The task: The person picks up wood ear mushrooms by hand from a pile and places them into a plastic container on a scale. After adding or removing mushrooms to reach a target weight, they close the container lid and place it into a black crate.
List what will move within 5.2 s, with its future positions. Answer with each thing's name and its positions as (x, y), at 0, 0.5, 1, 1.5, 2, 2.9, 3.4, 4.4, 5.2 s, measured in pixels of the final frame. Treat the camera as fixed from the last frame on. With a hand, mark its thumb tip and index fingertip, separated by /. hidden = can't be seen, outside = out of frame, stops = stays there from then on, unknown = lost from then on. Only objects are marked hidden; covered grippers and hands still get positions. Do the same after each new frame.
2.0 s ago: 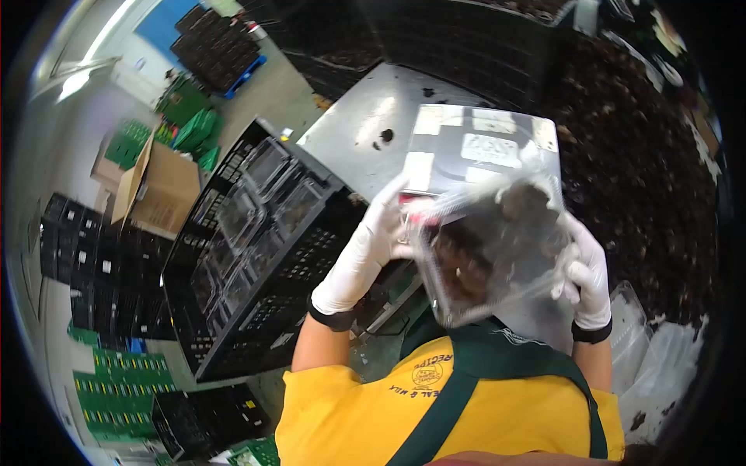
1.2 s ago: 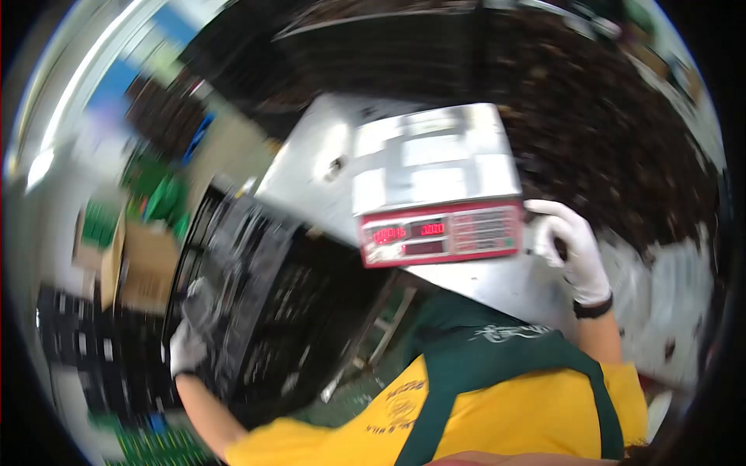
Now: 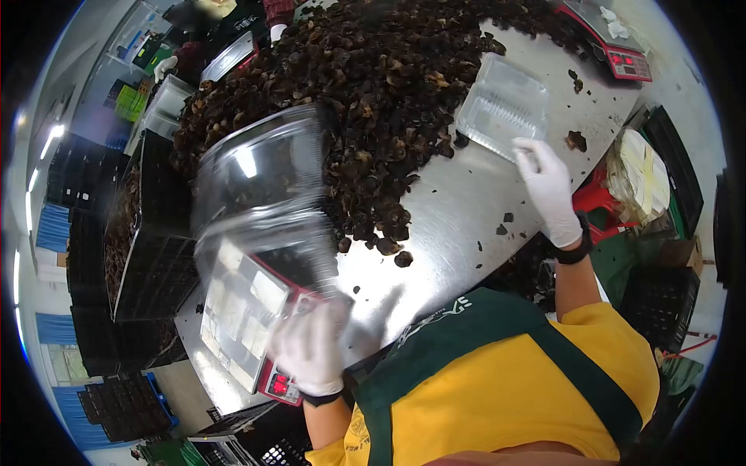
clear plastic clamshell container: (266, 221) (229, 325) (232, 314) stops
handful of dark wood ear mushrooms: hidden hidden hidden (305, 77) (263, 176) (244, 316) stops
left hand: (319, 317)/(325, 303) (266, 327)/(237, 311) (238, 367)/(222, 356) (234, 375)/(218, 368) (253, 356)/(244, 346) (259, 350)/(218, 345) (256, 347)/(224, 333) (255, 361)/(231, 349) (282, 337)/(261, 319)
right hand: (519, 153)/(520, 143) (326, 139)/(319, 120) (288, 117)/(270, 90) (291, 85)/(290, 84) (235, 161)/(234, 171) (196, 282)/(193, 276) (335, 160)/(323, 127) (372, 111)/(361, 107) (303, 174)/(288, 196)

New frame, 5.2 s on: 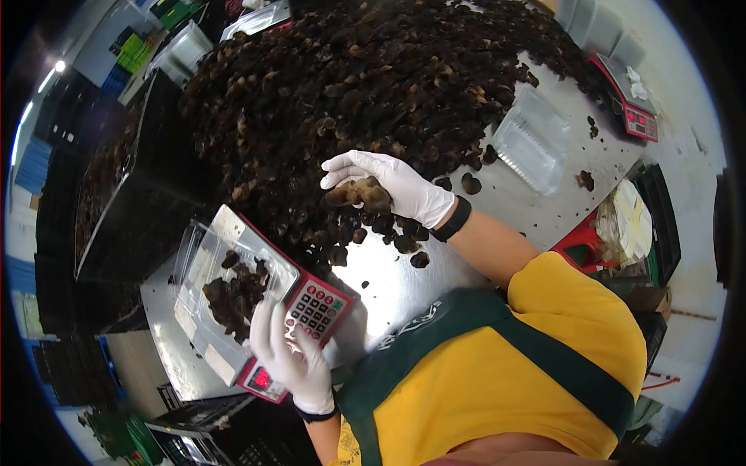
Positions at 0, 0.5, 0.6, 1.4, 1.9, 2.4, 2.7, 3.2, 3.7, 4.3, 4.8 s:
light brown wood ear mushroom clump: (359, 195) (492, 240) (532, 249) hidden hidden hidden hidden hidden hidden hidden hidden
handful of dark wood ear mushrooms: hidden hidden hidden hidden hidden hidden (284, 143) (278, 196) (225, 265) (209, 282) (218, 293)
left hand: (294, 328)/(277, 306) (370, 309)/(363, 280) (374, 320)/(370, 295) (366, 333)/(367, 321) (367, 331)/(368, 318) (368, 332)/(364, 317) (367, 334)/(363, 318) (364, 331)/(361, 321) (320, 331)/(305, 319) (225, 333)/(216, 330) (226, 342)/(198, 335)
right hand: (354, 150)/(328, 169) (477, 219)/(468, 230) (520, 231)/(512, 241) (314, 249)/(284, 221) (300, 188)/(299, 180) (265, 166)/(255, 145) (275, 150)/(274, 145) (260, 181)/(252, 187) (204, 241)/(199, 253) (198, 277)/(198, 277) (199, 242)/(200, 244)

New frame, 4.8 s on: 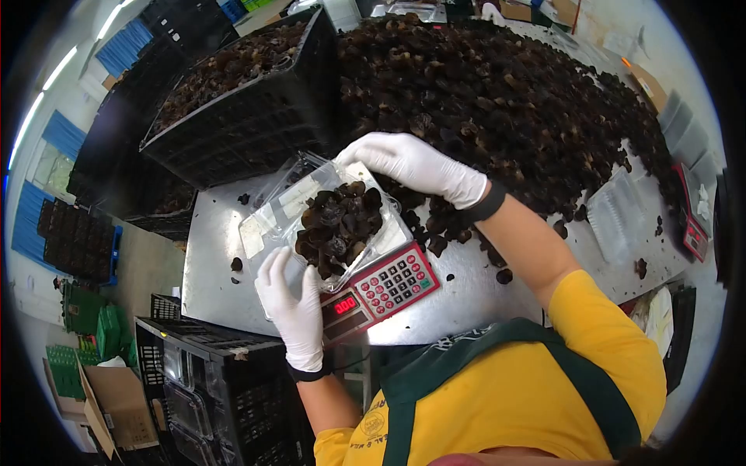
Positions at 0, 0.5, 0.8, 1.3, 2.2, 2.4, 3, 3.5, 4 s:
small bunch of dark wood ear mushrooms: hidden hidden hidden hidden (534, 117) (537, 142) (321, 222) hidden hidden
left hand: (308, 271)/(286, 250) (348, 281)/(342, 259) (411, 311)/(419, 293) (424, 312)/(434, 304) (432, 323)/(439, 304) (431, 318)/(439, 302) (347, 305)/(350, 282) (334, 260)/(317, 237) (331, 263)/(313, 239)
right hand: (358, 159)/(347, 164) (546, 188)/(546, 181) (540, 222)/(542, 214) (581, 136)/(584, 126) (536, 119)/(532, 110) (535, 142)/(530, 137) (332, 219)/(317, 213) (475, 124)/(464, 107) (530, 116)/(524, 116)

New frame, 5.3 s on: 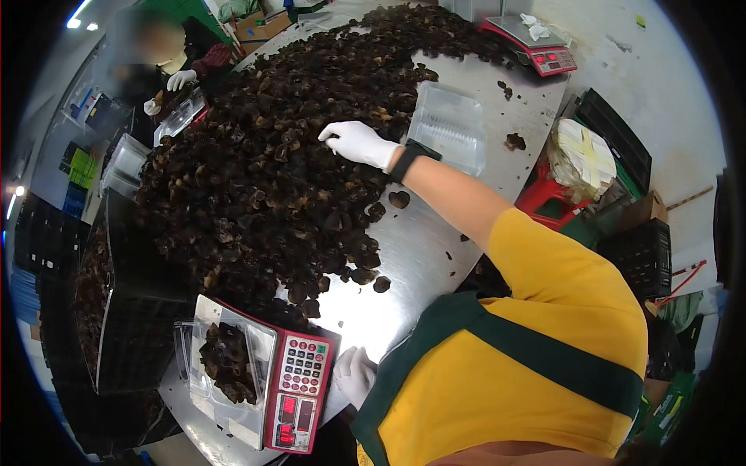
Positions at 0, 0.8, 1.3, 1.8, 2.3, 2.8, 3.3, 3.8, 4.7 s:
clear plastic clamshell container: (226, 362) (226, 362) (226, 362) (226, 362) (226, 362) (226, 362) (226, 362) (240, 355) (226, 354)
dark wood ear mushroom piece: hidden (430, 209) (484, 216) hidden hidden hidden hidden hidden hidden
left hand: (360, 360)/(361, 348) (358, 359)/(363, 349) (360, 360)/(367, 349) (359, 358)/(362, 347) (362, 358)/(361, 346) (366, 364)/(358, 351) (210, 430)/(203, 423) (185, 383)/(182, 390) (165, 391)/(158, 383)
right hand: (327, 142)/(323, 142) (404, 199)/(413, 206) (472, 210)/(456, 205) (313, 130)/(311, 129) (302, 163)/(289, 158) (295, 204)/(290, 199) (246, 266)/(247, 263) (186, 344)/(183, 335) (261, 243)/(256, 240)

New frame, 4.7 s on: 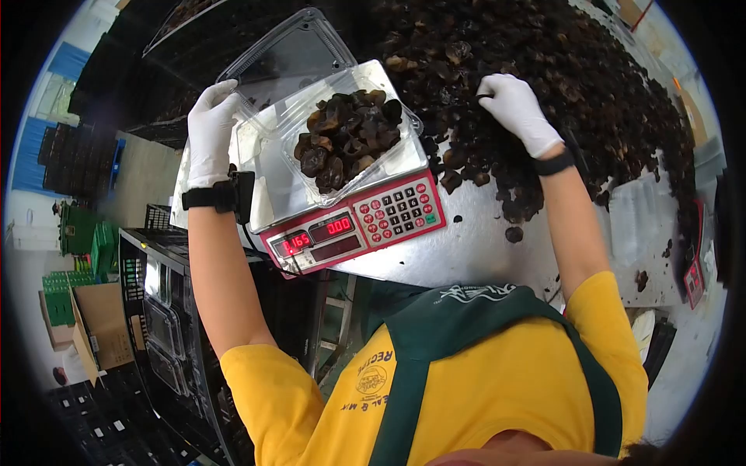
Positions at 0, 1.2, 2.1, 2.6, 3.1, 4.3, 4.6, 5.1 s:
clear plastic clamshell container: (336, 126) (345, 137) (376, 221) (154, 384) (163, 387) hidden hidden hidden
left hand: (235, 95)/(234, 82) (298, 196)/(301, 165) (270, 290)/(253, 233) (141, 416)/(135, 398) (139, 405)/(130, 397) (436, 251)/(442, 232) (431, 254)/(439, 237) (437, 261)/(452, 244)
right hand: (485, 98)/(483, 91) (408, 114)/(404, 99) (455, 213)/(428, 171) (392, 212)/(369, 195) (482, 202)/(470, 199) (522, 286)/(521, 283) (509, 282)/(509, 279) (522, 275)/(526, 273)

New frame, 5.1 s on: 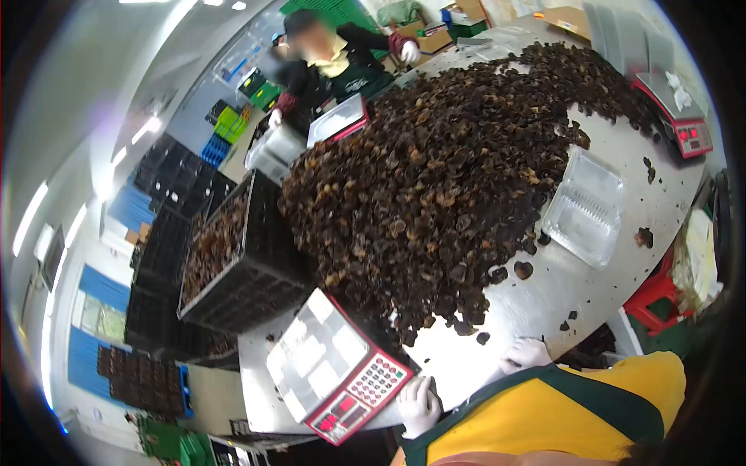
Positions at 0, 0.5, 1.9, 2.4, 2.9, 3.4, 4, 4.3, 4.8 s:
stack of clear plastic containers: (585, 207) (585, 207) (586, 209) (569, 197) (488, 275) (441, 314) (446, 308) (434, 364) (418, 383)
left hand: (427, 393)/(427, 378) (444, 390)/(441, 383) (438, 394)/(443, 388) (438, 395)/(443, 388) (460, 390)/(469, 377) (485, 341)/(490, 341) (491, 371)/(487, 372) (390, 401)/(408, 387) (388, 398)/(404, 357)
right hand: (503, 363)/(505, 360) (501, 354)/(500, 352) (604, 250)/(610, 248) (601, 246)/(598, 229) (537, 315)/(547, 285) (497, 363)/(496, 346) (551, 297)/(502, 280) (472, 400)/(448, 366) (418, 411)/(392, 393)

